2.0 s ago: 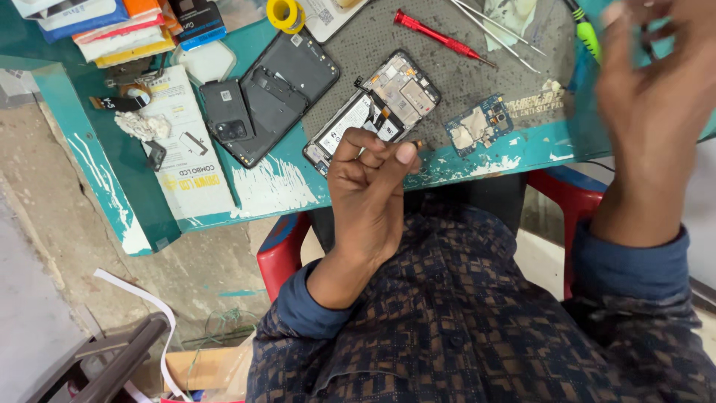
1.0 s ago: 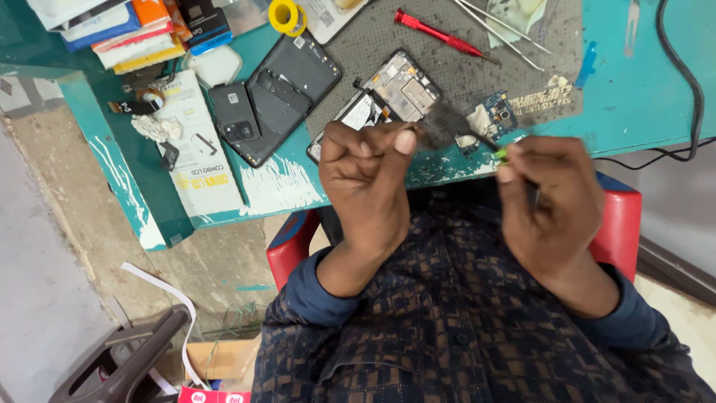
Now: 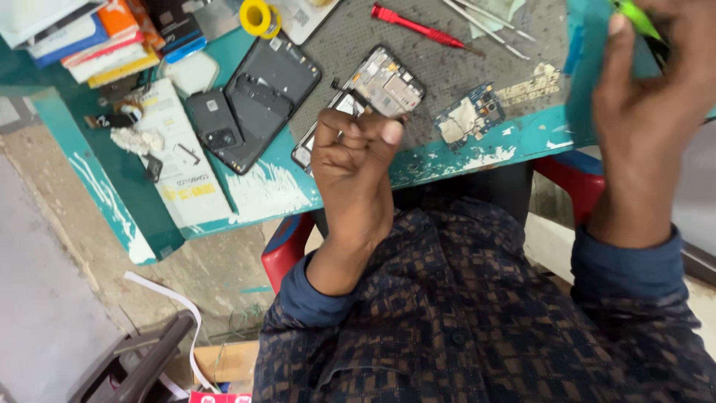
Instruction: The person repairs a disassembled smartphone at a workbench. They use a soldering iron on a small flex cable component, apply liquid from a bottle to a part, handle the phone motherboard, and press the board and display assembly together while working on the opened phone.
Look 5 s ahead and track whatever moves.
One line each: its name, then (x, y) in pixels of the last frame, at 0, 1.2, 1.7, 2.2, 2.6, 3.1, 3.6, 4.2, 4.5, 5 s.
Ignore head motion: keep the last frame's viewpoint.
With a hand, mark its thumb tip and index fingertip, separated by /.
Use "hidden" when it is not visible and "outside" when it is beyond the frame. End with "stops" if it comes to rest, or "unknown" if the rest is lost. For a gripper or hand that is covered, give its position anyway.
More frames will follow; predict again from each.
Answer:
green and black cleaning brush: (635, 19) (612, 26) stops
small camera module with flex connector: (401, 119) (558, 88) (571, 81) (582, 76) (562, 121) (493, 141) (487, 154) (486, 159) (482, 165) hidden
blue phone motherboard: (469, 116) (479, 113) (484, 131) (457, 155) (454, 151) (455, 152) (443, 167) (446, 168) (440, 179) (433, 172)
left hand: (394, 132)/(359, 139) (464, 137)/(461, 94) (468, 145)/(465, 125) (451, 176)/(452, 184) (440, 179)/(450, 176) (460, 179)/(440, 141) (463, 172)/(452, 152) (469, 179)/(452, 158) (463, 180)/(445, 164) (454, 166)/(434, 156)
right hand: (619, 50)/(635, 28) (563, 91)/(571, 79) (575, 83)/(579, 70) (593, 72)/(596, 72) (569, 118)/(565, 118) (500, 147)/(504, 142) (493, 163)/(504, 151) (492, 167)/(503, 157) (492, 174)/(504, 160) (493, 160)/(503, 145)

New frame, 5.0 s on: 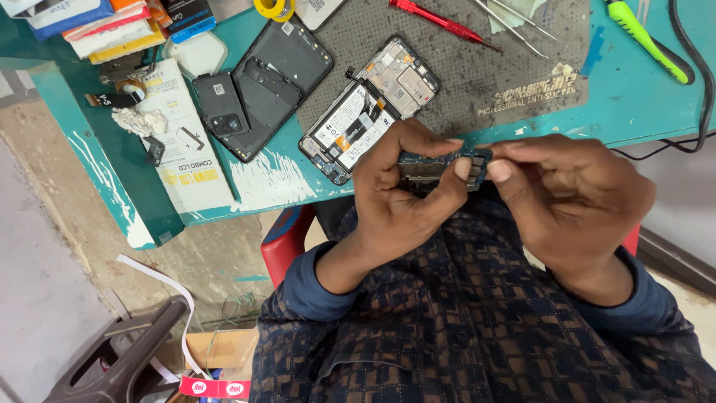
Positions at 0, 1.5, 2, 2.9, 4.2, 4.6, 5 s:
blue phone motherboard: (444, 169) (442, 164) (465, 180) (441, 165) (431, 169) (429, 171) (452, 149)
left hand: (464, 164)/(445, 153) (461, 171)/(413, 110) (457, 207)/(450, 200) (450, 174)/(439, 142) (448, 166)/(434, 160) (451, 166)/(438, 169) (427, 168)/(434, 143)
right hand: (505, 160)/(517, 145) (491, 165)/(498, 151) (500, 177)/(504, 144) (466, 198)/(489, 134) (456, 203)/(474, 137) (461, 198)/(471, 143) (482, 166)/(493, 157)

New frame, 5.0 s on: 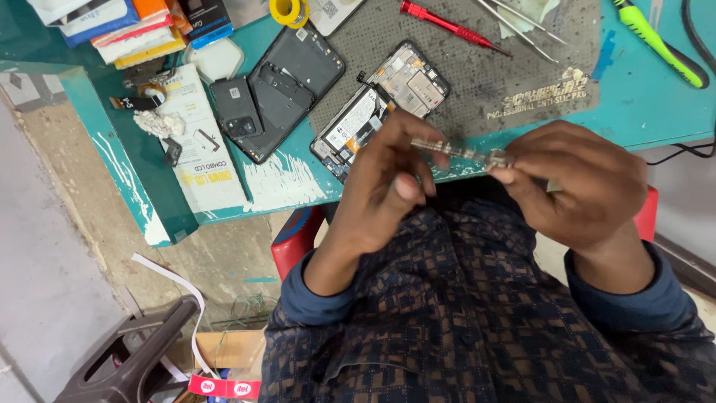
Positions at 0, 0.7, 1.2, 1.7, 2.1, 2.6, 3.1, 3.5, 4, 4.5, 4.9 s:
blue phone motherboard: (461, 153) (439, 162) (470, 159) (467, 175) (464, 138) (471, 124) (479, 113) (478, 115) (509, 104) (488, 143) (481, 138)
left hand: (435, 171)/(443, 147) (446, 149)/(437, 152) (446, 188)/(428, 139) (433, 187)/(456, 143) (426, 174)/(435, 146) (405, 157)/(353, 94) (381, 159)/(345, 81) (381, 160)/(339, 77) (396, 160)/(354, 97) (461, 159)/(460, 131) (455, 161)/(451, 129)
right hand: (491, 170)/(502, 162) (478, 182)/(479, 178) (504, 177)/(505, 175) (477, 184)/(475, 138) (484, 152)/(489, 114) (485, 130)/(495, 105) (503, 124)/(498, 122) (480, 159)/(506, 82) (525, 96)/(532, 99) (521, 115)/(522, 101) (458, 187)/(527, 84)

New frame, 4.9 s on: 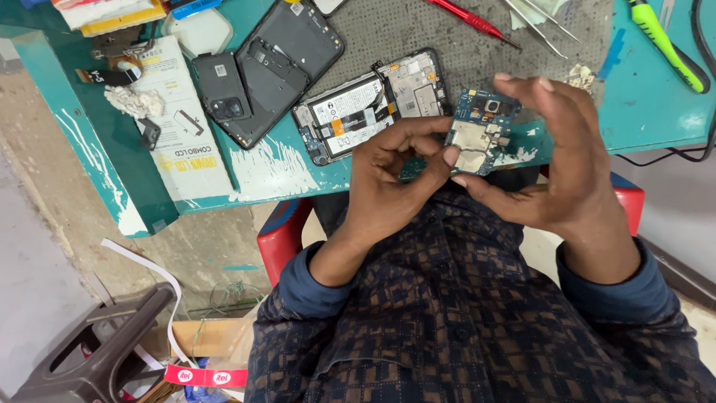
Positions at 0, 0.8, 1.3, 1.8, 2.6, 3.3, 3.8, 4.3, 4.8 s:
blue phone motherboard: (482, 132) (474, 139) (468, 142) (463, 142) (431, 90) (429, 98) (426, 97) (423, 93) (419, 89)
opened phone frame with battery: (371, 106) (371, 106) (371, 106) (371, 106) (383, 108) (386, 115) (386, 115) (384, 112) (377, 108)
left hand: (452, 155)/(450, 120) (423, 151)/(442, 135) (441, 175)/(439, 143) (437, 180)/(436, 146) (405, 142)/(368, 72) (410, 154)/(373, 78) (407, 153)/(371, 79) (408, 149)/(370, 71) (375, 152)/(358, 65)
right hand: (455, 181)/(541, 77) (461, 184)/(549, 85) (462, 194)/(519, 99) (459, 194)/(508, 97) (450, 131)/(438, 44) (453, 139)/(431, 63) (443, 135)/(421, 97) (449, 147)/(428, 104) (470, 144)/(467, 102)

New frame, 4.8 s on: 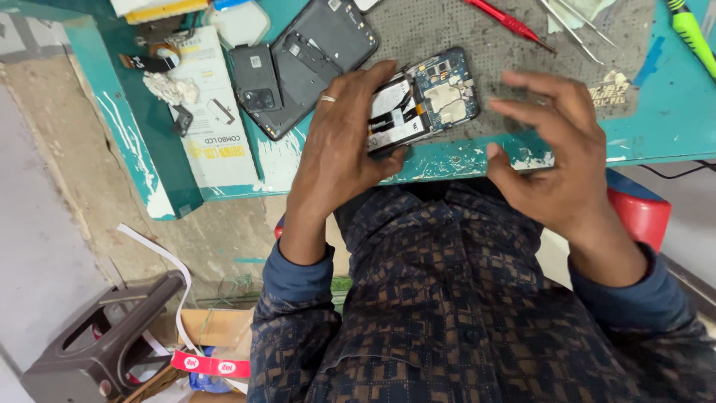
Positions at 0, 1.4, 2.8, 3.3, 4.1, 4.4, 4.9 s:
blue phone motherboard: (446, 90) (440, 112) (489, 157) (488, 160) (448, 151) (446, 144) (437, 167)
opened phone frame with battery: (403, 107) (441, 159) (467, 208) (471, 200) (457, 183) (468, 177) (476, 186)
left hand: (397, 151)/(389, 63) (472, 186)/(396, 114) (493, 245)/(461, 149) (496, 235)/(459, 145) (495, 202)/(412, 141) (472, 226)/(412, 132) (443, 168)/(445, 109)
right hand: (494, 147)/(495, 105) (501, 180)/(509, 160) (578, 233)/(537, 205) (550, 227)/(544, 199) (509, 175)/(525, 154) (512, 142)/(519, 133) (486, 148)/(491, 140)

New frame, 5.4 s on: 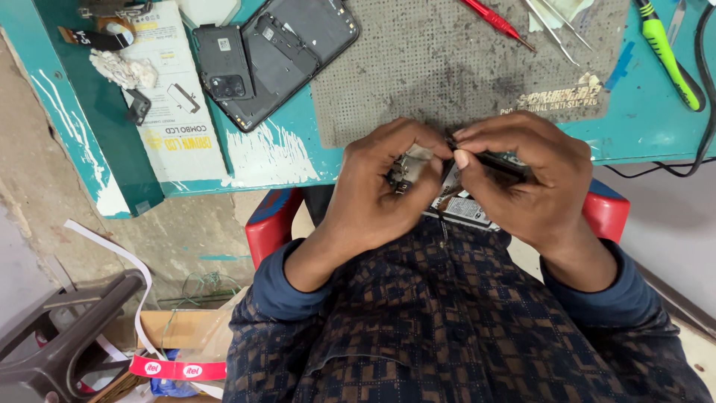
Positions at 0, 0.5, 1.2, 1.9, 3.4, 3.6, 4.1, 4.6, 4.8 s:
blue phone motherboard: (416, 168) (418, 169) (421, 168) (413, 162) (411, 167) (412, 170) (412, 186) (411, 175) (411, 177)
left hand: (434, 168)/(441, 152) (453, 158)/(443, 152) (459, 166)/(451, 153) (451, 155)/(440, 148) (450, 153)/(439, 147) (451, 159)/(441, 152) (461, 180)/(455, 169) (448, 165)/(444, 157) (452, 167)/(443, 160)
right hand: (454, 154)/(468, 143) (455, 163)/(468, 154) (468, 163)/(476, 150) (465, 149)/(483, 143) (459, 148)/(473, 151) (456, 154)/(471, 151) (469, 181)/(471, 167) (461, 158)/(476, 154) (456, 163)/(470, 150)

